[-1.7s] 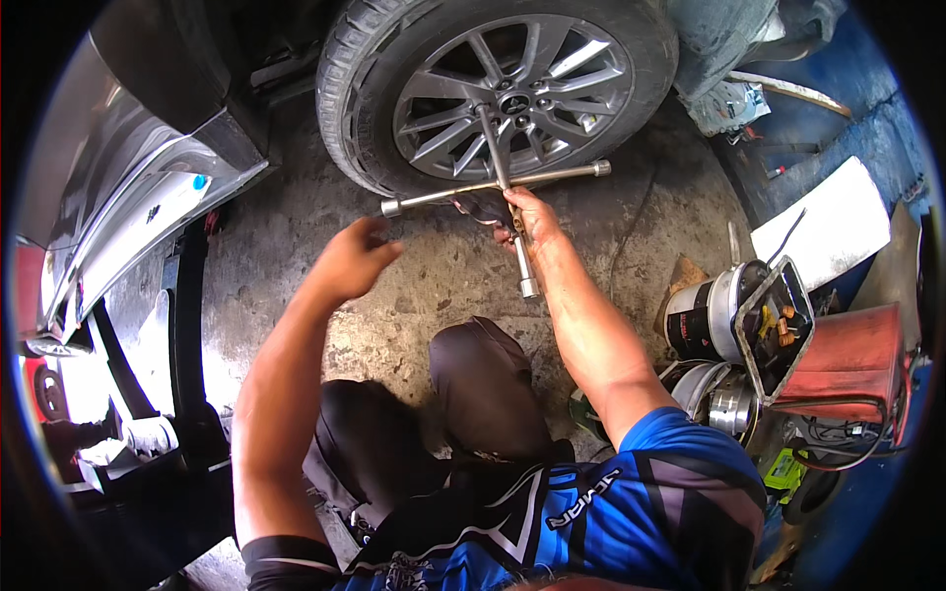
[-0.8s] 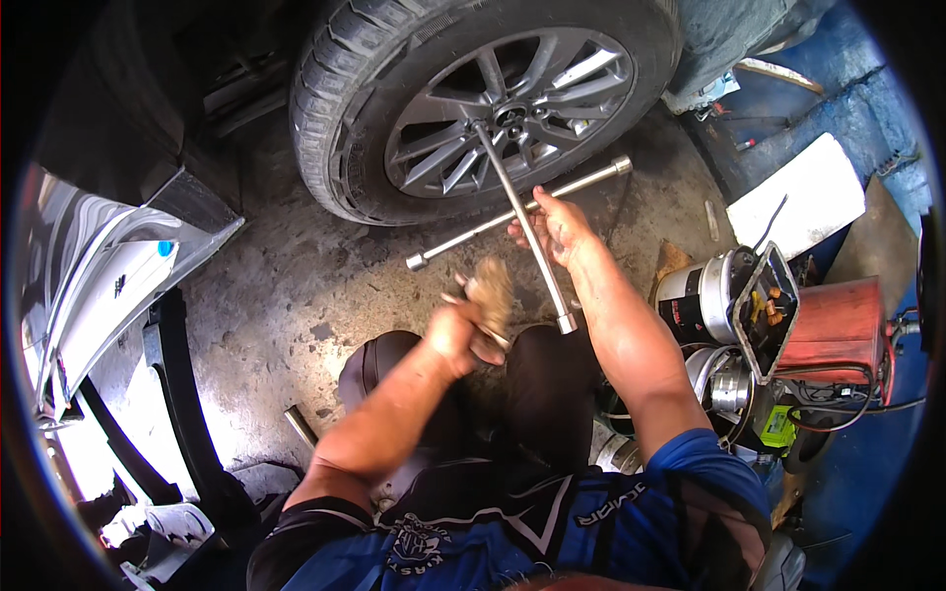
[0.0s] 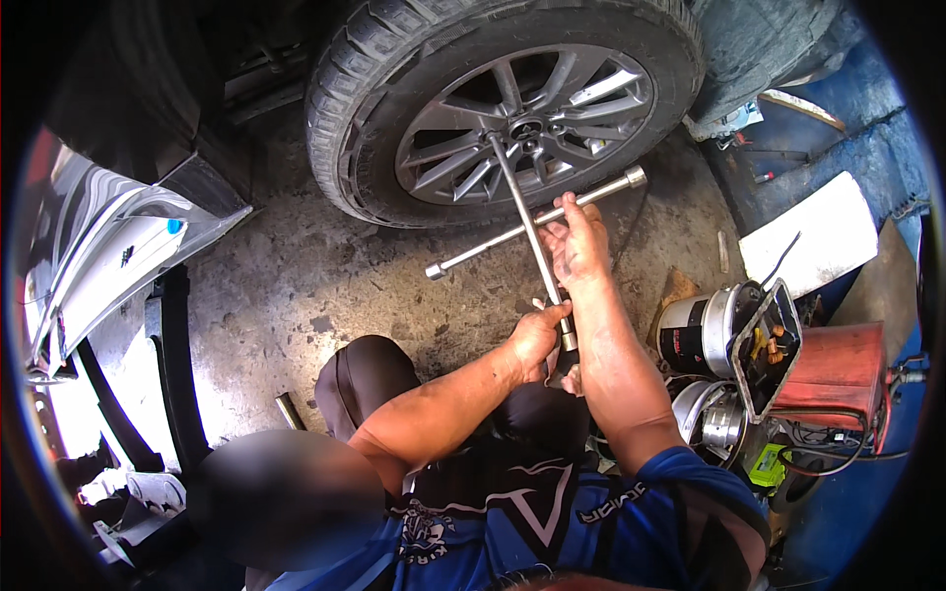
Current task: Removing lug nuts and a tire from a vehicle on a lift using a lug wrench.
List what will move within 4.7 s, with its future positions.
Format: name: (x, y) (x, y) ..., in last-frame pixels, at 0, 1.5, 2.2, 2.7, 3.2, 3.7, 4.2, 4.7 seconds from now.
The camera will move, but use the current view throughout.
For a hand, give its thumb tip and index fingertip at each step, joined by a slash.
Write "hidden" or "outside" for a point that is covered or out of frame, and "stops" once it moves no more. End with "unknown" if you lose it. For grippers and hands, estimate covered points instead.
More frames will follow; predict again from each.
chrome four-way lug wrench: (529, 225) (502, 227) (512, 231) (507, 231) (523, 233) (497, 238) (509, 235) (525, 239)
left hand: (569, 307)/(590, 322) (563, 309)/(569, 311) (568, 298)/(573, 301) (563, 307)/(580, 305) (557, 302)/(570, 309) stops
right hand: (570, 196)/(570, 205) (565, 226)/(543, 250) (603, 225)/(596, 234) (599, 209)/(572, 216) (528, 268)/(529, 264) (567, 231)/(556, 252) (595, 219)/(569, 227) (536, 270)/(537, 254)

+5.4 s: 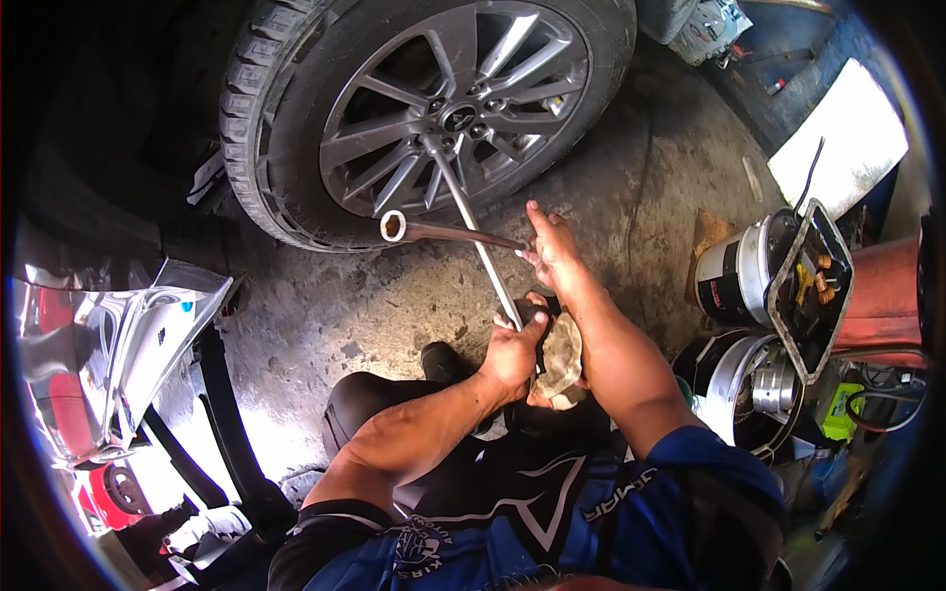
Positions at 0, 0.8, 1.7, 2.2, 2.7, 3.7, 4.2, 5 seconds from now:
chrome four-way lug wrench: (477, 236) (498, 202) (508, 194) (495, 202) (493, 202) (493, 203) (489, 199) (504, 203)
dirty beige and black work glove: (557, 355) (579, 322) (593, 318) (588, 319) (589, 320) (595, 322) (590, 320) (601, 327)
left hand: (543, 313)/(545, 303) (565, 283)/(559, 283) (580, 271)/(585, 275) (574, 277)/(583, 273) (570, 279)/(586, 276) (578, 279)/(589, 275) (568, 275)/(581, 273) (585, 275)/(594, 271)
right hand: (534, 199)/(544, 215) (546, 160)/(527, 160) (594, 180)/(592, 210) (547, 199)/(549, 216) (552, 222)/(528, 239) (601, 179)/(595, 197) (561, 187)/(559, 215) (557, 222)/(559, 214)

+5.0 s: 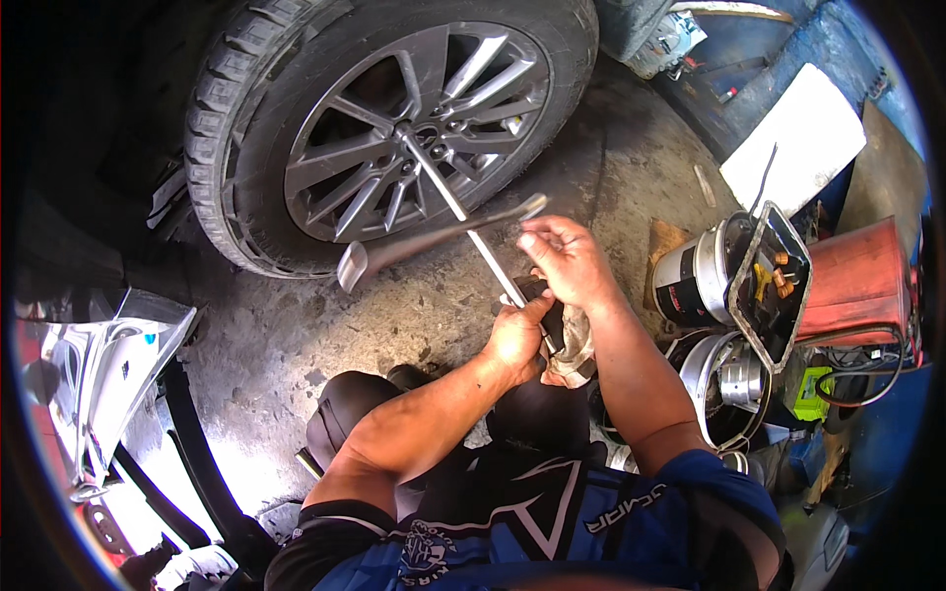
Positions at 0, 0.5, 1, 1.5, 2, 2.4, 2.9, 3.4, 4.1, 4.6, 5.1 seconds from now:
chrome four-way lug wrench: (469, 225) (470, 227) (470, 229) (472, 244) (475, 285) (459, 245) (460, 243) (462, 241) (447, 234) (454, 250) (449, 253)
dirty beige and black work glove: (569, 340) (565, 333) (562, 366) (566, 354) (559, 365) (540, 334) (539, 335) (533, 334) (542, 305) (528, 338) (521, 338)
left hand: (551, 291)/(558, 287) (547, 287)/(555, 282) (543, 302)/(541, 305) (552, 313)/(555, 310) (537, 324)/(548, 328) (523, 298)/(527, 298) (525, 298)/(527, 301) (524, 298)/(528, 302) (526, 297)/(531, 299) (518, 303)/(522, 303) (511, 305)/(518, 304)
right hand: (521, 241)/(523, 233) (555, 180)/(535, 199) (443, 323)/(438, 265) (513, 218)/(546, 196) (509, 215)/(511, 217) (506, 172)/(501, 182) (514, 216)/(516, 220) (521, 217)/(524, 239) (403, 305)/(408, 294) (527, 228)/(521, 248) (531, 210)/(505, 230)

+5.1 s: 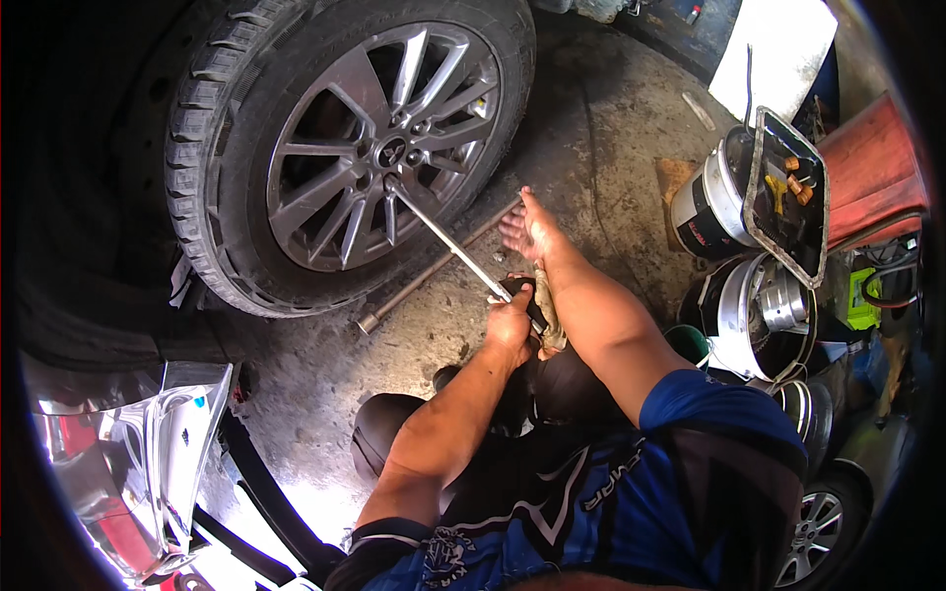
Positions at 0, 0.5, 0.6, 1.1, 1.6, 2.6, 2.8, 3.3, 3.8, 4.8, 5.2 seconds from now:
chrome four-way lug wrench: (455, 250) (456, 248) (459, 250) (452, 251) (454, 259) (475, 218) (486, 219) (488, 218) (487, 215) (494, 213) (483, 221)
dirty beige and black work glove: (544, 313) (550, 340) (550, 337) (548, 331) (537, 354) (568, 316) (571, 287) (567, 291) (584, 295) (574, 286) (579, 289)
left hand: (525, 284)/(533, 281) (532, 281)/(546, 289) (528, 283)/(537, 287) (530, 292)/(532, 288) (523, 301)/(524, 302) (552, 257)/(556, 257) (554, 255)/(557, 257) (555, 261)/(557, 262) (562, 251)/(569, 257) (560, 252)/(569, 259) (566, 259)/(565, 259)
right hand: (523, 186)/(507, 211) (438, 272)/(446, 269) (455, 275)/(463, 266) (465, 248)/(483, 237) (489, 195)/(514, 184) (464, 264)/(467, 267) (550, 165)/(553, 186) (545, 162)/(534, 183) (501, 216)/(505, 215) (543, 168)/(543, 187) (503, 171)/(479, 171)

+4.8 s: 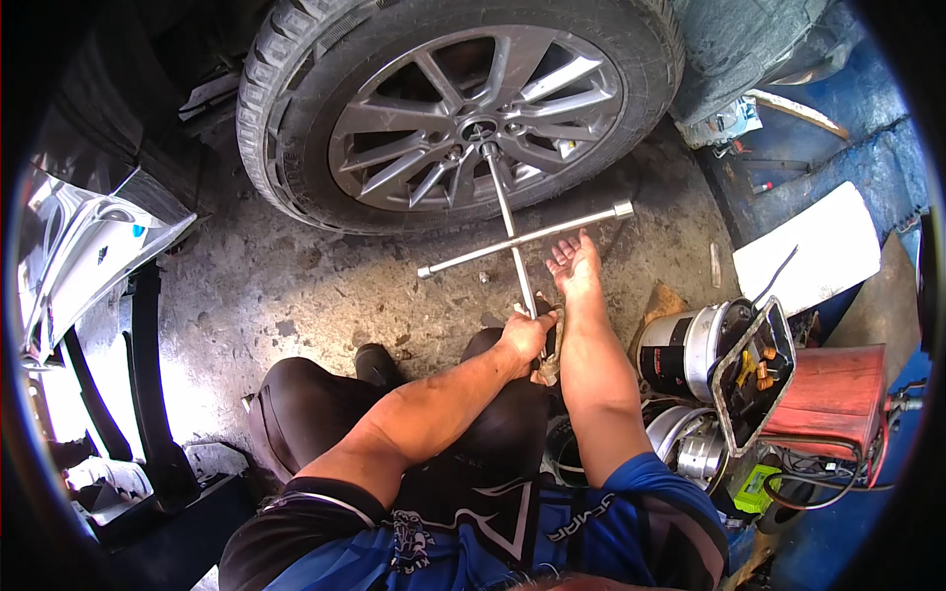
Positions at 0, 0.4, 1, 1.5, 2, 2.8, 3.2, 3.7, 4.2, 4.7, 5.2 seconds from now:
chrome four-way lug wrench: (514, 241) (512, 243) (514, 237) (514, 244) (525, 269) (541, 221) stops
dirty beige and black work glove: (548, 346) (551, 350) (554, 357) (557, 348) (566, 376) (574, 311) (589, 337) (589, 333) (581, 349) (583, 340) (586, 342)
left hand: (556, 311)/(557, 321) (550, 318)/(549, 317) (558, 315)/(561, 318) (560, 312)/(563, 317) (565, 340)/(566, 351) (584, 291)/(575, 289) (593, 295)/(592, 303) (593, 296)/(593, 305) (590, 297)/(591, 301) (590, 296)/(593, 307) (586, 293)/(587, 297)
right hand: (576, 231)/(561, 245) (574, 219)/(545, 202) (529, 265)/(534, 264) (567, 241)/(583, 250) (573, 238)/(565, 224) (451, 308)/(449, 289) (636, 215)/(616, 230) (653, 199)/(622, 210) (557, 237)/(554, 240) (637, 222)/(613, 242) (626, 198)/(609, 200)

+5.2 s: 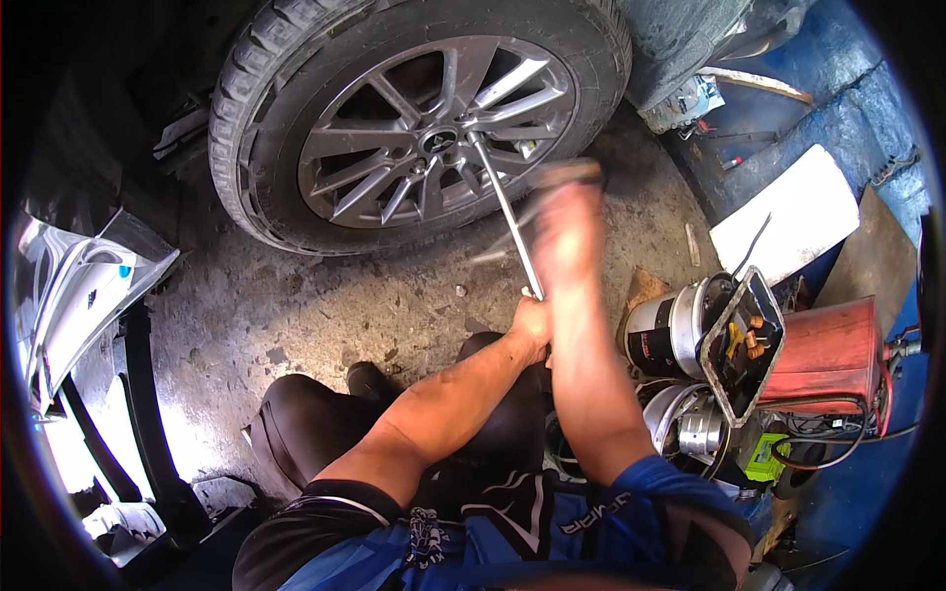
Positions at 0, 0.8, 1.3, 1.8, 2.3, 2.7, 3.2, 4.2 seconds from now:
chrome four-way lug wrench: (514, 226) (514, 219) (515, 225) (510, 214) (512, 209) stops
left hand: (562, 287)/(564, 290) (572, 296)/(578, 299) (577, 302)/(582, 312) (571, 291)/(573, 300) (576, 286)/(580, 296) (577, 284)/(585, 298) (570, 285)/(579, 297) (576, 280)/(584, 290)
right hand: (588, 188)/(572, 193) (550, 245)/(554, 232) (585, 220)/(603, 217) (548, 185)/(555, 160) (525, 226)/(525, 221) (565, 201)/(564, 223) (624, 173)/(575, 182) (610, 200)/(598, 230)

